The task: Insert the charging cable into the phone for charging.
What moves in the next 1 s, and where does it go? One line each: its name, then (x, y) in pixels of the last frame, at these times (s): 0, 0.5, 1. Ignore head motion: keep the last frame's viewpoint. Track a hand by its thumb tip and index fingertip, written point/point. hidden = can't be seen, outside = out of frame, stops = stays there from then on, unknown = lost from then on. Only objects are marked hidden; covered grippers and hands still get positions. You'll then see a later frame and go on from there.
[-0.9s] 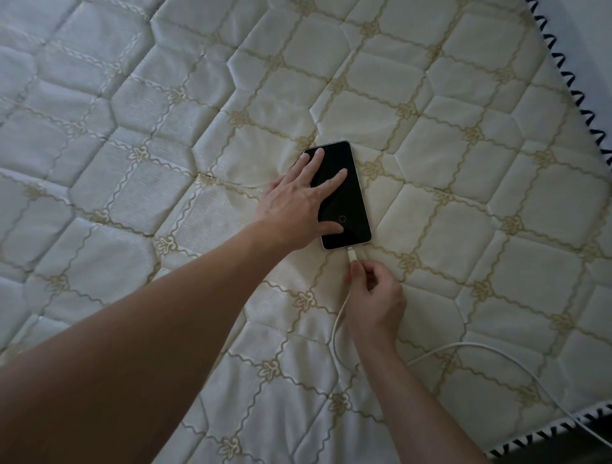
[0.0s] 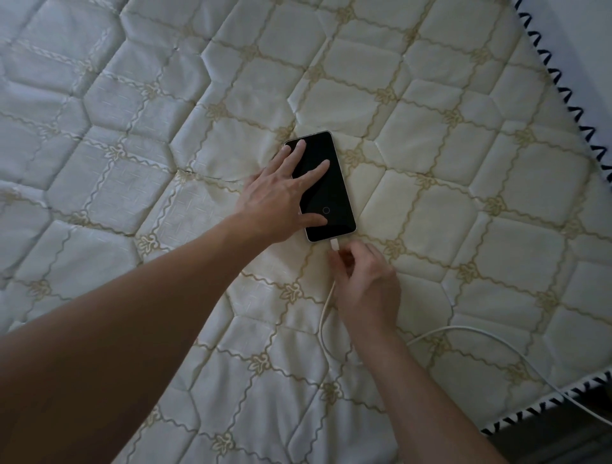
left hand: (327, 217)/(326, 155) (327, 218)/(328, 157) (318, 210)/(290, 153)
right hand: (334, 249)/(341, 258) (334, 245)/(344, 252) (339, 240)/(353, 245)

